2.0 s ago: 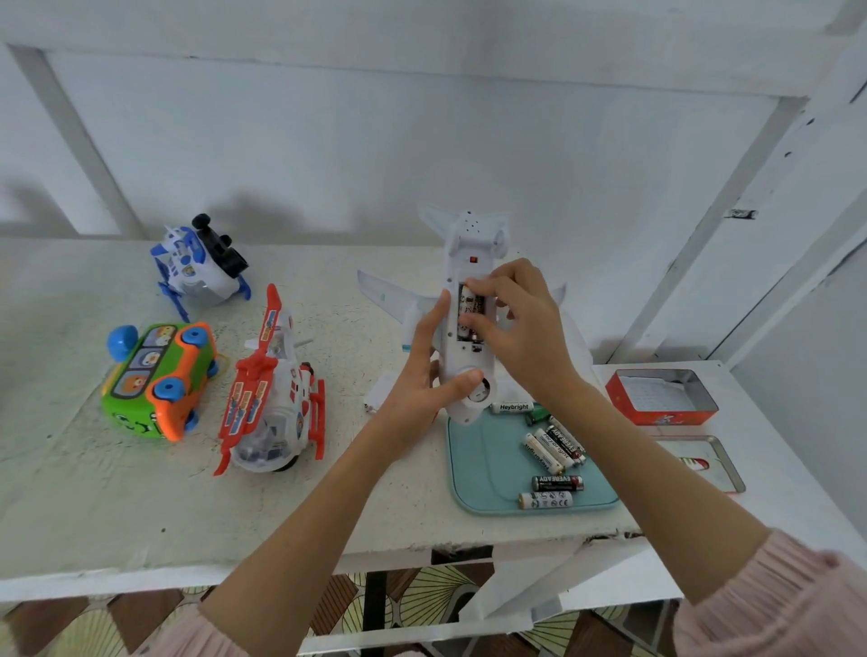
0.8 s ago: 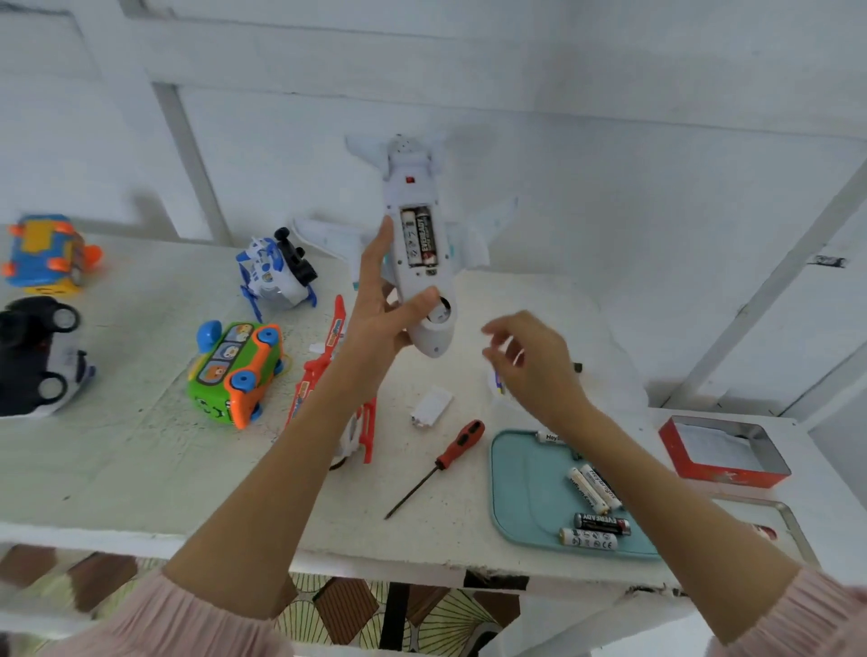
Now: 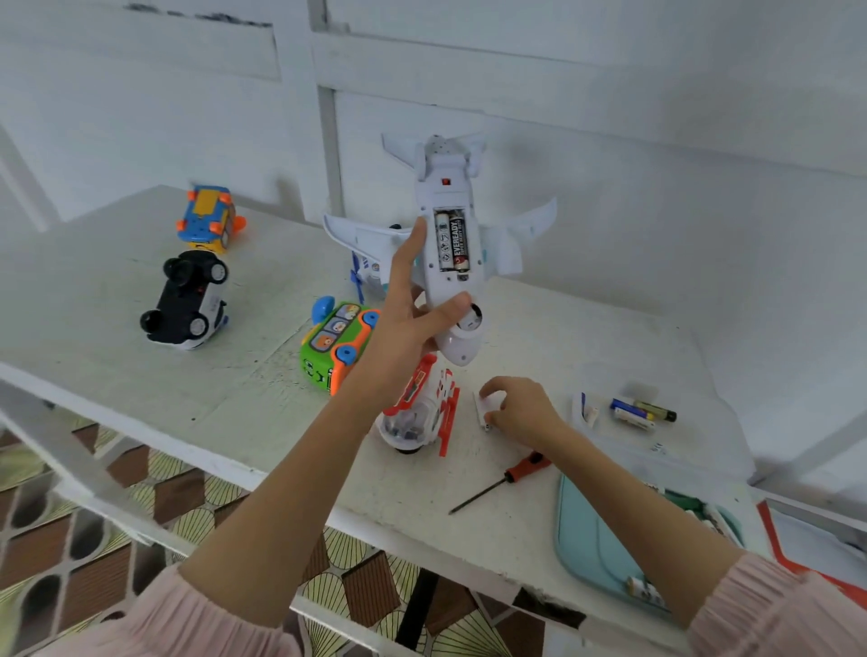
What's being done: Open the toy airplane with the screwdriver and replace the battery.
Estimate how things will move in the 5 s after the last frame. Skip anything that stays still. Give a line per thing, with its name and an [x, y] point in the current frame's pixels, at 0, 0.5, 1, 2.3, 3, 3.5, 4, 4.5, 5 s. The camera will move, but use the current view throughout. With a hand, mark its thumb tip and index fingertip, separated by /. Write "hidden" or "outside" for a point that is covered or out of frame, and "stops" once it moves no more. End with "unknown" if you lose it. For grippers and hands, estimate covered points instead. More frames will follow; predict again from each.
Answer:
white and teal toy airplane: [450, 247] [472, 258] [549, 329] [557, 335] [561, 336] [559, 331] [552, 333] stops
white battery cover: [488, 408] [564, 375] [591, 352] [573, 328] [571, 335] [569, 326] [561, 329] stops
left hand: [468, 302]/[426, 222] [489, 311]/[452, 236] [563, 383]/[535, 304] [573, 394]/[546, 308] [574, 394]/[547, 308] [572, 381]/[547, 298] [563, 376]/[538, 299] stops
right hand: [485, 412]/[482, 390] [555, 383]/[551, 358] [588, 371]/[589, 341] [573, 345]/[571, 316] [587, 354]/[577, 318] [566, 351]/[566, 317] [564, 343]/[563, 326] [560, 352]/[552, 349] [554, 354]/[548, 358]

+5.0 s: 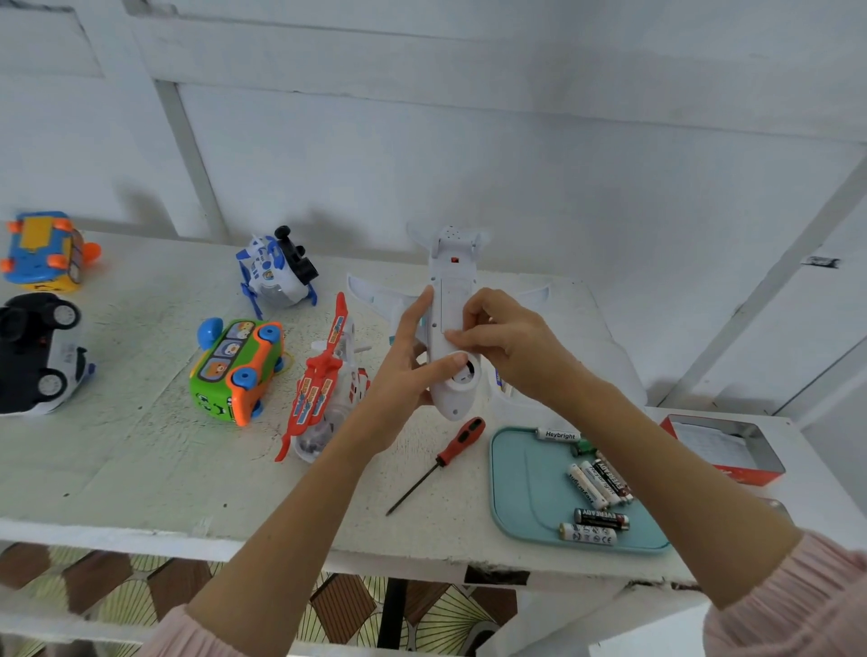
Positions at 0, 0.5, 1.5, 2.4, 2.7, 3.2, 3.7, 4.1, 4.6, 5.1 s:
white and teal toy airplane: [452, 317] [424, 280] [419, 275] [440, 286] [441, 287] [445, 287] [449, 288] [446, 283] [443, 284] [434, 283]
white battery cover: [455, 310] [427, 275] [426, 275] [447, 284] [448, 285] [451, 286] [458, 288] [454, 292] [450, 291] [441, 290]
red-handled screwdriver: [442, 461] [442, 461] [521, 348] [518, 342] [520, 346] [527, 348] [529, 347] [520, 349] [513, 355] [503, 351]
left hand: [466, 355]/[432, 286] [446, 319]/[401, 258] [443, 327]/[405, 249] [461, 337]/[427, 257] [464, 335]/[427, 256] [466, 338]/[430, 259] [470, 348]/[443, 259] [463, 354]/[441, 262] [460, 354]/[433, 259] [453, 353]/[424, 259]
right hand: [457, 334]/[453, 338] [515, 354]/[493, 354] [520, 364]/[528, 349] [523, 351]/[529, 346] [523, 353]/[531, 347] [529, 355]/[538, 350] [532, 352]/[540, 349] [515, 362]/[529, 335] [499, 365]/[522, 355] [501, 341]/[517, 362]

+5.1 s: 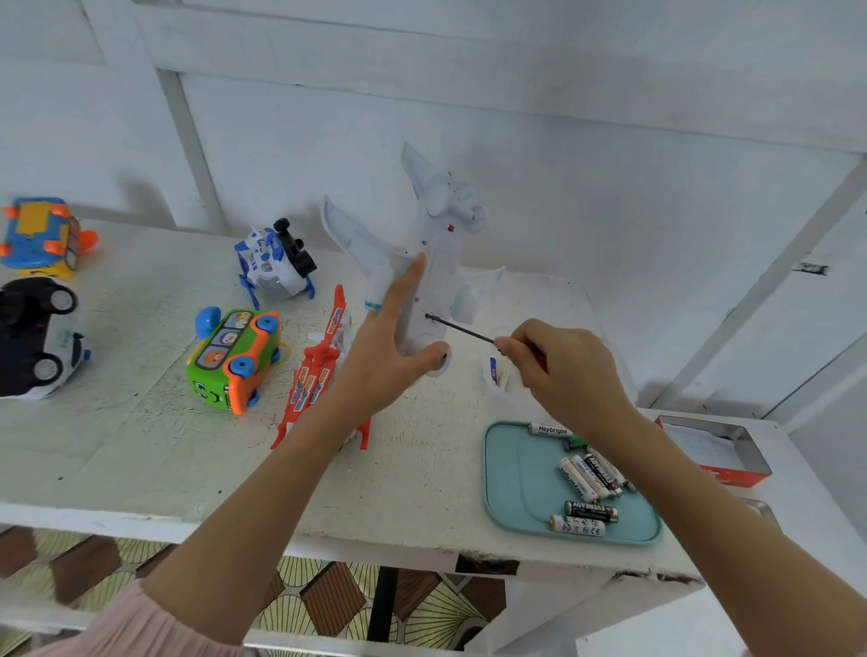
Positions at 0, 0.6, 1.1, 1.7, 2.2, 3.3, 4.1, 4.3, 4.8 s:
white and teal toy airplane: [432, 276] [430, 275] [433, 276] [437, 270] [407, 256] [386, 290] [372, 290] [386, 286] [407, 238]
white battery cover: [439, 283] [436, 284] [438, 284] [441, 279] [413, 264] [391, 275] hidden hidden hidden
red-handled screwdriver: [499, 344] [497, 344] [499, 346] [503, 346] [503, 360] [439, 460] stops
left hand: [449, 345]/[423, 253] [442, 346]/[419, 250] [440, 345]/[423, 249] [442, 341]/[427, 246] [420, 328]/[400, 220] [380, 311]/[331, 227] [398, 312]/[328, 232] [428, 316]/[352, 230] [417, 277]/[385, 219]
right hand: [496, 334]/[512, 356] [477, 339]/[507, 341] [494, 320]/[510, 357] [483, 354]/[507, 341] [503, 362]/[501, 373] [460, 390]/[452, 388] [337, 255]/[317, 210] [342, 254]/[339, 210] [427, 197]/[448, 171]

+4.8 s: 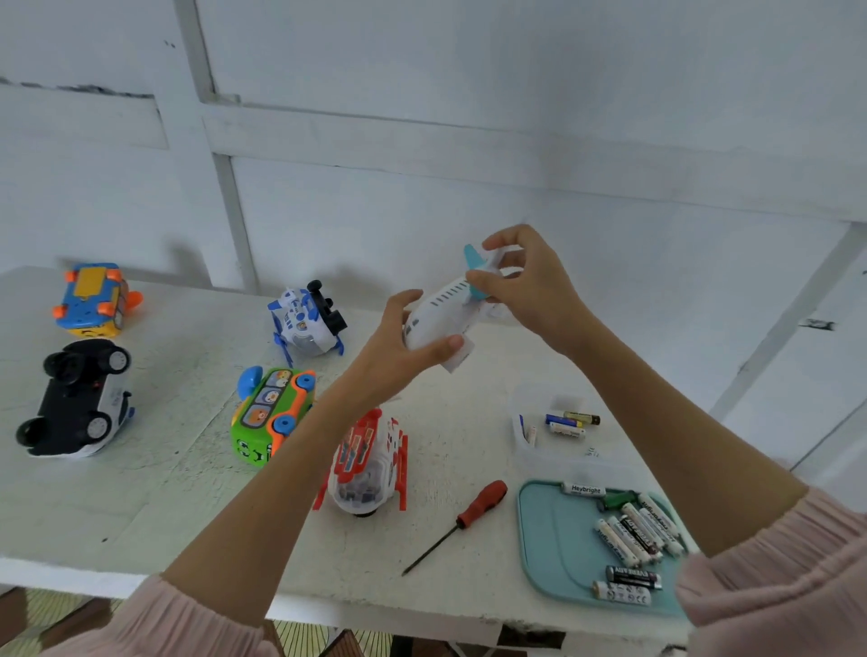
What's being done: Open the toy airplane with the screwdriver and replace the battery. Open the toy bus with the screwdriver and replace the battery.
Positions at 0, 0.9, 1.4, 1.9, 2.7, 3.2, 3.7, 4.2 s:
white and teal toy airplane: [450, 306] [466, 298] [448, 316] [441, 344] [441, 335] [448, 334] stops
green and orange toy bus: [274, 413] [274, 413] [274, 413] [274, 413] [274, 413] [278, 413] [274, 397] [228, 313]
left hand: [458, 340]/[425, 287] [438, 320]/[410, 266] [431, 333]/[419, 282] [422, 354]/[412, 310] [400, 327]/[393, 296] [299, 375]/[275, 337] [296, 406]/[265, 364] [216, 327]/[180, 285]
right hand: [467, 270]/[485, 247] [514, 287]/[519, 263] [475, 320]/[479, 302] [463, 346]/[466, 328] [449, 309]/[451, 303] [305, 364]/[304, 364] [294, 372]/[290, 371] [245, 312]/[229, 256]

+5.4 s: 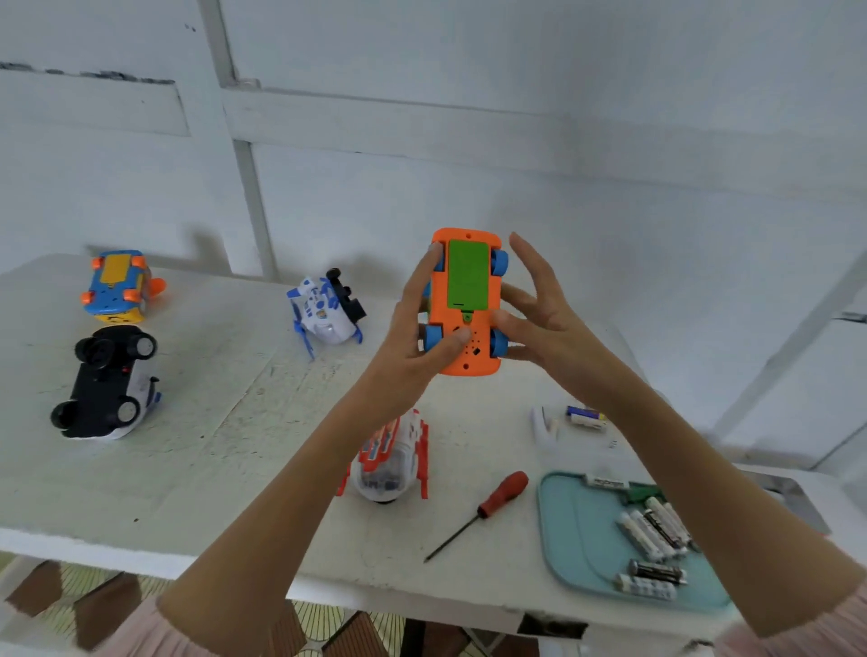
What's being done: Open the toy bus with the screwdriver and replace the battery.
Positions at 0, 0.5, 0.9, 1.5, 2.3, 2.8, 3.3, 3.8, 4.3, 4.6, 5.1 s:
red-handled screwdriver: [484, 511] [478, 507] [477, 503] [526, 355] [527, 358] [539, 363] [549, 350] [554, 361] [563, 357] [562, 358] [571, 373]
green and orange toy bus: [465, 302] [466, 319] [454, 319] [433, 278] [441, 282] [455, 291] [458, 285] [465, 291] [471, 299] [476, 306] [484, 318]
left hand: [473, 324]/[445, 250] [487, 355]/[468, 284] [486, 355]/[461, 284] [451, 312]/[447, 245] [458, 316]/[462, 252] [469, 326]/[481, 264] [476, 320]/[489, 258] [481, 325]/[500, 261] [487, 334]/[510, 269] [491, 340]/[514, 275] [506, 357]/[519, 286]
right hand: [491, 309]/[508, 236] [511, 482]/[491, 466] [490, 497]/[479, 488] [535, 368]/[559, 373] [537, 370]/[553, 373] [545, 368]/[562, 368] [556, 352]/[562, 353] [564, 340]/[555, 347] [578, 339]/[568, 346] [571, 352]/[577, 324] [573, 372]/[571, 356]

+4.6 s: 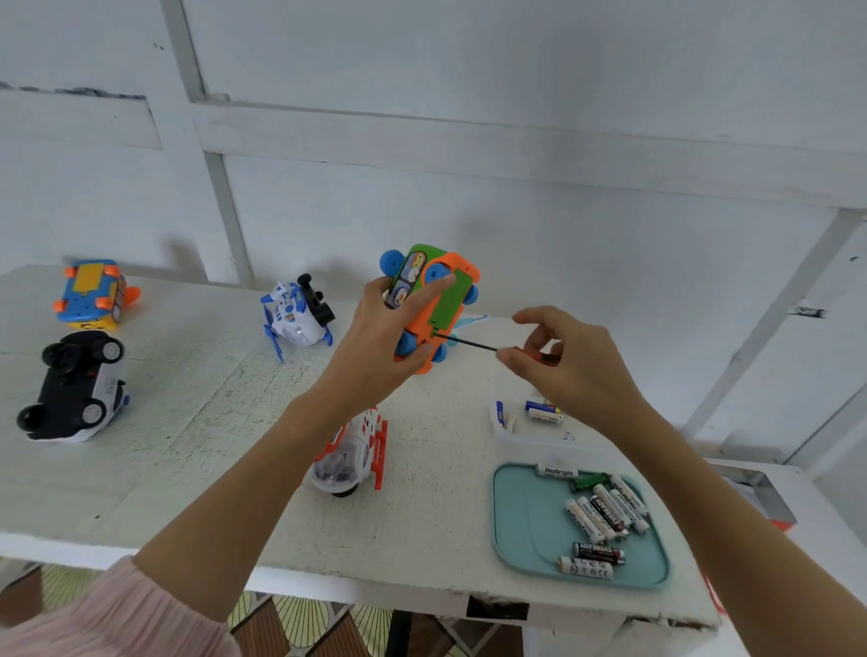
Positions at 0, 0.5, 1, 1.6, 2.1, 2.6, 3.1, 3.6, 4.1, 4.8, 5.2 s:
red-handled screwdriver: [505, 352] [516, 367] [518, 365] [523, 364] [524, 363] [527, 366] [530, 369] [537, 373] [528, 401] [502, 408] [498, 408]
green and orange toy bus: [431, 306] [439, 319] [440, 318] [443, 321] [445, 320] [446, 318] [449, 319] [444, 325] [452, 361] [449, 369] [450, 374]
left hand: [432, 336]/[445, 272] [444, 351]/[451, 284] [444, 350]/[451, 284] [445, 352]/[454, 287] [448, 351]/[459, 287] [449, 350]/[461, 286] [452, 352]/[464, 286] [453, 349]/[452, 284] [456, 382]/[436, 324] [462, 381]/[426, 327] [459, 381]/[420, 334]
right hand: [501, 344]/[508, 318] [505, 363]/[506, 349] [510, 359]/[509, 332] [526, 350]/[514, 333] [527, 350]/[513, 320] [526, 360]/[510, 350] [535, 365]/[517, 346] [529, 380]/[511, 356] [525, 402]/[505, 390] [510, 413]/[497, 413] [504, 413]/[492, 411]

